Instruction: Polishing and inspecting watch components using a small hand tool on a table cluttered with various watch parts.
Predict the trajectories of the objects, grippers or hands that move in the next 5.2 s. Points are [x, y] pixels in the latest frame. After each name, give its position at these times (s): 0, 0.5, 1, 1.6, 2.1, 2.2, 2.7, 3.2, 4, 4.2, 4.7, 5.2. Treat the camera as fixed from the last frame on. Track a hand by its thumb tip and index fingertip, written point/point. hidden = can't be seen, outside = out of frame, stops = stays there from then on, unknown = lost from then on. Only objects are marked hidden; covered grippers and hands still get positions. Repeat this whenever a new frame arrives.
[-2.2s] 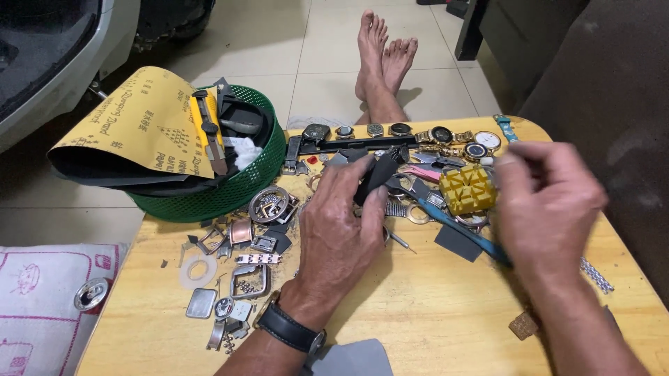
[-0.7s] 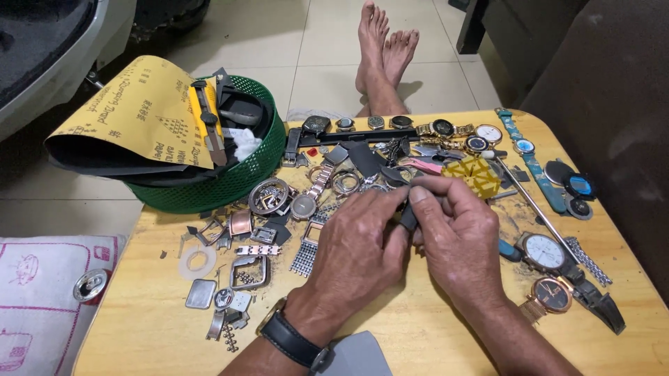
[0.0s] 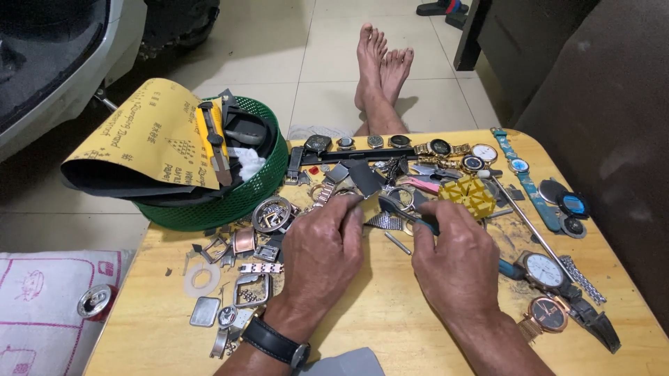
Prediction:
sandpaper piece with numbered yellow back: [370, 207] [390, 222] [411, 238] [407, 228] [396, 246] [396, 246] [396, 246] [403, 233] [417, 232] stops
dark sandpaper piece with plain yellow back: [363, 175] [363, 175] [363, 175] [364, 177] [387, 198] [403, 205] [396, 214] [395, 221] [394, 231] [394, 230] [388, 232] [394, 235]
dark gray sandpaper piece: hidden hidden hidden hidden hidden hidden hidden hidden [445, 250] [446, 253] [430, 218] [412, 220]
left hand: [355, 213]/[358, 209] [360, 207]/[360, 187] [379, 231]/[385, 227] [355, 177]/[350, 170] [375, 195]/[383, 185] [391, 210]/[398, 204] [373, 242]/[392, 201] [373, 217]/[379, 199] [389, 240]/[387, 217] [392, 242]/[389, 220] [395, 239]/[402, 185] [383, 218]/[388, 219]
right hand: [423, 229]/[426, 211] [427, 224]/[434, 209] [427, 221]/[427, 199] [416, 221]/[423, 196] [405, 219]/[406, 203] [407, 222]/[410, 213] [402, 229]/[405, 203] [422, 242]/[423, 239] [436, 263]/[459, 247] [434, 263]/[456, 249] [452, 211]/[437, 205] [424, 220]/[415, 235]

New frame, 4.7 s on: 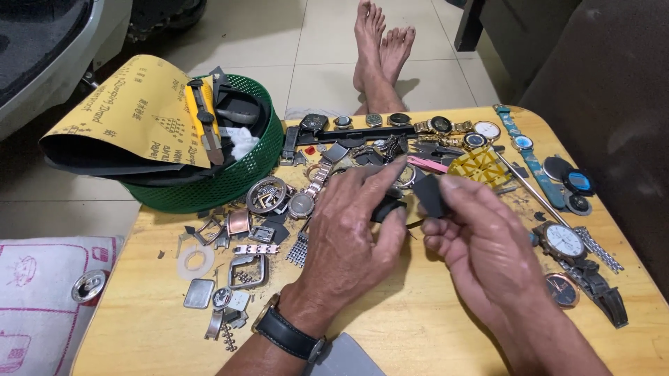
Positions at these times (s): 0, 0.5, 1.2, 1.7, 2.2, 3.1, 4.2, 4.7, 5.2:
sandpaper piece with numbered yellow back: [414, 212] [414, 212] [414, 212] [391, 216] [394, 223] [395, 235] [390, 221] [414, 200] [394, 215]
dark sandpaper piece with plain yellow back: [387, 207] [392, 211] [378, 189] [369, 178] stops
dark gray sandpaper piece: [430, 195] [411, 197] [422, 189] [419, 181] stops
left hand: [394, 216]/[402, 159] [381, 195]/[387, 196] [374, 196]/[369, 191] [354, 174]/[346, 152] [375, 211]/[370, 198] [348, 222]/[347, 223] [360, 213]/[360, 212] [388, 209]/[394, 201] [380, 211]/[383, 221]
right hand: [453, 187]/[438, 181] [424, 197]/[414, 213] [438, 179]/[434, 182] [406, 223]/[409, 204] [401, 221]/[409, 214] [414, 212]/[426, 208] [393, 238]/[405, 246] [417, 206]/[428, 176] [397, 222]/[400, 220]

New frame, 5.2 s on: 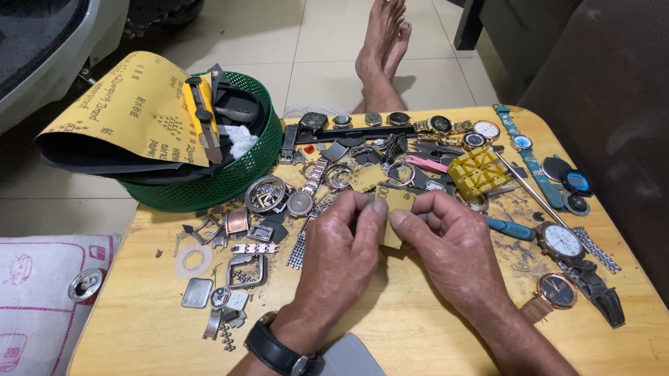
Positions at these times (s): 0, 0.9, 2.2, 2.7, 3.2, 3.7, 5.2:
sandpaper piece with numbered yellow back: [394, 214] [395, 218] [402, 217] [408, 220] [408, 204] [407, 206] [397, 213]
left hand: [380, 211]/[383, 220] [380, 217]/[386, 208] [405, 233]/[395, 192] [395, 221]/[398, 223] [390, 221]/[388, 191] [391, 222]/[396, 215] [315, 211]/[296, 201]
right hand: [397, 221]/[400, 220] [414, 223]/[395, 215] [409, 216]/[405, 223] [421, 205]/[409, 223] [418, 206]/[413, 193] [420, 203]/[416, 184] [404, 207]/[403, 191]

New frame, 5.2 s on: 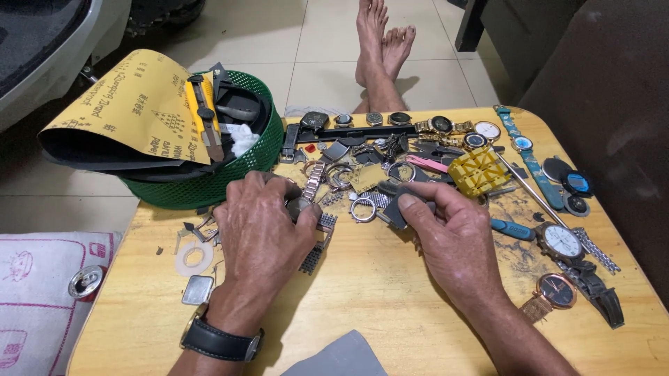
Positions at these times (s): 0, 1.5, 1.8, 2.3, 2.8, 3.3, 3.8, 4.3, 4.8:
sandpaper piece with numbered yellow back: [396, 212] [396, 214] [394, 214] [378, 230] [386, 212] [396, 215] [392, 211] [399, 206] [398, 204]
round watch with metal link bracelet: [301, 207] [306, 210] [313, 210] [323, 211] [345, 196] [373, 212] [376, 223] stops
left hand: [314, 210]/[295, 199] [303, 229]/[302, 211] [311, 230]/[307, 210] [321, 216]/[312, 204] [341, 189]/[346, 175] [389, 209]/[394, 187] [386, 221]/[386, 182] stops
right hand: [404, 206]/[402, 190] [401, 211]/[396, 193] [400, 210]/[397, 194] [382, 226]/[376, 208] [394, 200]/[383, 184] [400, 200]/[407, 181] [394, 209]/[389, 185] [403, 203]/[403, 185] [404, 200]/[404, 183]

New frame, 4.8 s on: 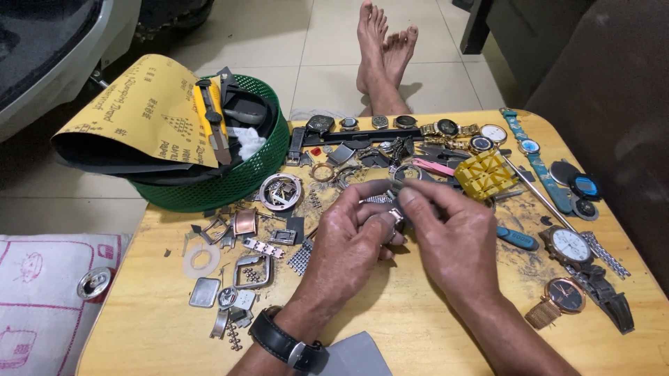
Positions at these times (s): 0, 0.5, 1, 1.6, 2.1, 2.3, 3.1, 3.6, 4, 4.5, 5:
sandpaper piece with numbered yellow back: [401, 206] [403, 214] [410, 214] [406, 213] [404, 213] [405, 214] [405, 215] [405, 217] [411, 210] [404, 215] [415, 209]
left hand: [388, 223]/[390, 185] [387, 216]/[389, 188] [407, 234]/[411, 231] [402, 230]/[410, 232] [403, 231]/[409, 235] [400, 229]/[409, 223] [404, 238]/[407, 236] [395, 222]/[408, 229] stops
right hand: [407, 202]/[407, 185] [409, 198]/[408, 189] [417, 207]/[426, 179] [410, 211]/[410, 190] [410, 207]/[421, 167] [409, 206]/[414, 170] [409, 208]/[416, 170] [407, 210]/[417, 169] [416, 203]/[426, 176] [406, 210]/[417, 174] [418, 203]/[421, 181]

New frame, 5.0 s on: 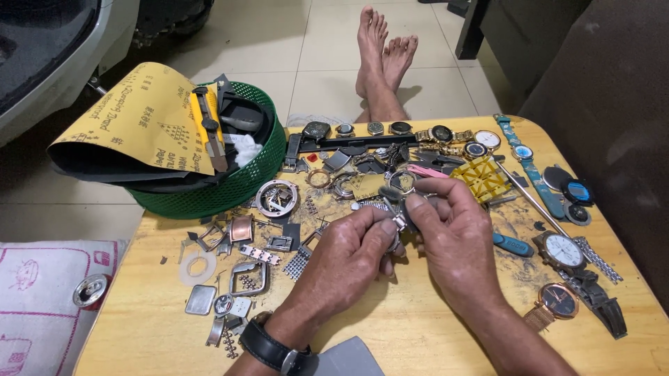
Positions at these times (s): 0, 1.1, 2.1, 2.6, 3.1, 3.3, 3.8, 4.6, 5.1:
sandpaper piece with numbered yellow back: [410, 214] [400, 229] [411, 209] [402, 223] [407, 218] [403, 215] [407, 214] [403, 216] [396, 220]
round watch with metal link bracelet: [393, 230] [391, 236] [394, 229] [380, 228] [379, 222] [375, 221] [381, 223] stops
left hand: [391, 227]/[402, 238] [392, 230]/[398, 241] [393, 228]/[404, 240] [392, 241]/[401, 219] [391, 234]/[397, 218] [390, 219]/[395, 231] [395, 223]/[402, 236] [387, 220]/[397, 236] [384, 220]/[397, 230]
right hand: [413, 208]/[415, 186] [400, 222]/[412, 177] [419, 198]/[425, 180] [405, 213]/[415, 173] [410, 207]/[418, 176] [404, 209]/[407, 189] [408, 205]/[419, 179] [405, 209]/[418, 176] [398, 214]/[413, 171]

